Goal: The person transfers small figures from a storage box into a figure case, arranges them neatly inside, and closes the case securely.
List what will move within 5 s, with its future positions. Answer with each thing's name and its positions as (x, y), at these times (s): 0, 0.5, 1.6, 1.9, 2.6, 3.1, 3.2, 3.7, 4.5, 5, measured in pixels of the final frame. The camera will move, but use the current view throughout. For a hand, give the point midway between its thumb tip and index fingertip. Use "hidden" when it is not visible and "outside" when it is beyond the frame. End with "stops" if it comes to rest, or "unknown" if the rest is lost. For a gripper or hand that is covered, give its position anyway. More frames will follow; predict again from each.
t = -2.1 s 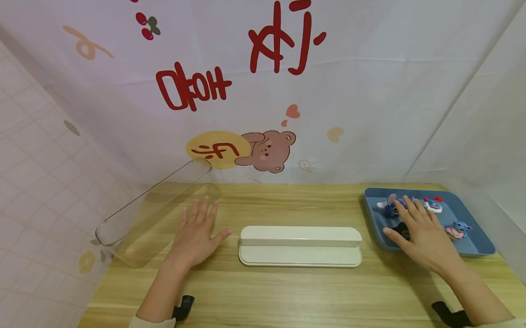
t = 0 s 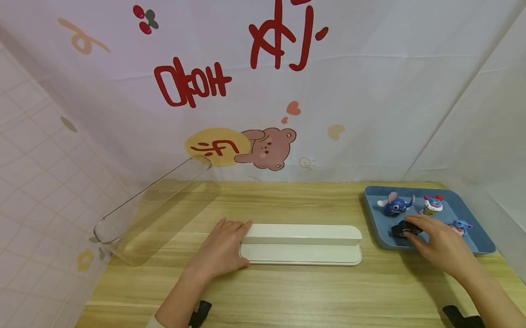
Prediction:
black toy train figure: (406, 229) (405, 229) (413, 222) (411, 221) (394, 218) (379, 221) (377, 220) (359, 220) (327, 225) (307, 228)
right hand: (408, 230) (410, 231) (418, 225) (417, 224) (398, 221) (382, 220) (382, 221) (361, 221) (328, 226) (306, 231)

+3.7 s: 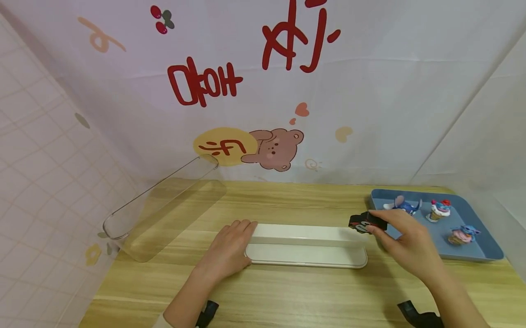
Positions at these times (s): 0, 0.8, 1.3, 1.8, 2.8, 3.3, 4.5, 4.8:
black toy train figure: (367, 222) (335, 226) (315, 229) (301, 232) (273, 241) (267, 244) stops
right hand: (368, 223) (336, 227) (314, 232) (302, 236) (270, 245) (264, 246) (272, 240) (288, 232)

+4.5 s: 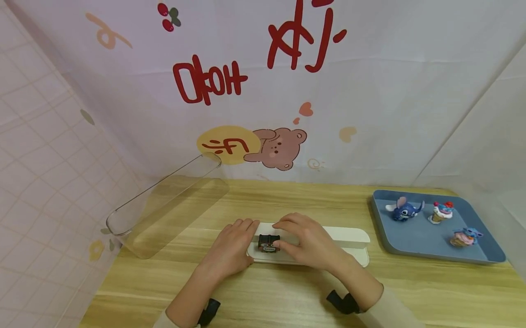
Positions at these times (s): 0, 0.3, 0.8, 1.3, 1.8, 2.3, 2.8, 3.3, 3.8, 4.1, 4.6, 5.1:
dark blue big-eared Stitch figure: (405, 210) (405, 210) (405, 210) (405, 210) (405, 210) (405, 210) (405, 210) (405, 210) (405, 210) (406, 210) (410, 208) (417, 206)
right hand: (275, 239) (290, 231) (322, 220) (363, 213) (392, 205) (407, 203) (410, 207) (410, 211) (407, 212) (407, 213) (411, 211) (418, 210)

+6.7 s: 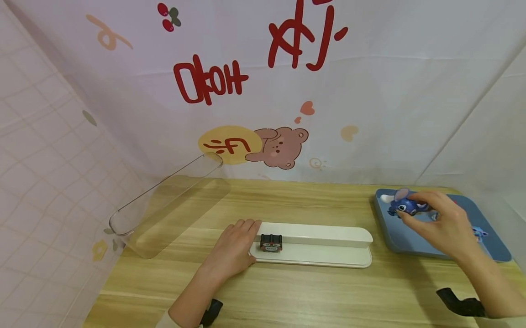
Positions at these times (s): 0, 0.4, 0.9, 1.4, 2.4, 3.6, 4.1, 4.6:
dark blue big-eared Stitch figure: (404, 205) (394, 209) (379, 214) (366, 216) (331, 232) (311, 245) (308, 248) (307, 248)
right hand: (409, 210) (396, 212) (382, 217) (368, 221) (334, 236) (311, 249) (307, 253) (306, 254)

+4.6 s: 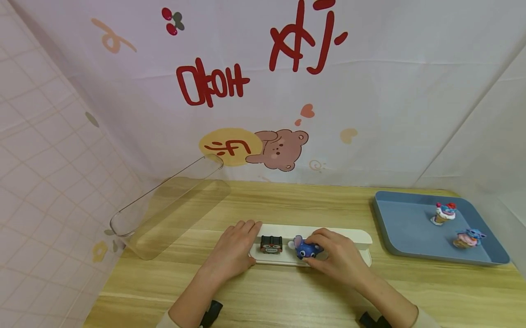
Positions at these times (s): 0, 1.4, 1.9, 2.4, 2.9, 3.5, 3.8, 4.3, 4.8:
right hand: (306, 255) (336, 232) (368, 217) (418, 215) (456, 220) (473, 227) (473, 230) stops

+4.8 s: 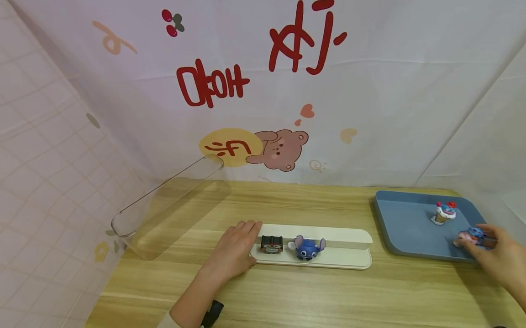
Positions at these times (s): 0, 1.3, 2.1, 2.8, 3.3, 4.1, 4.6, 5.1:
pink cupcake Stitch figure: (469, 237) (464, 224) (448, 222) (430, 221) (416, 223) (379, 235) (364, 239) (352, 243)
right hand: (476, 233) (468, 223) (452, 223) (433, 223) (418, 224) (382, 239) (366, 243) (355, 248)

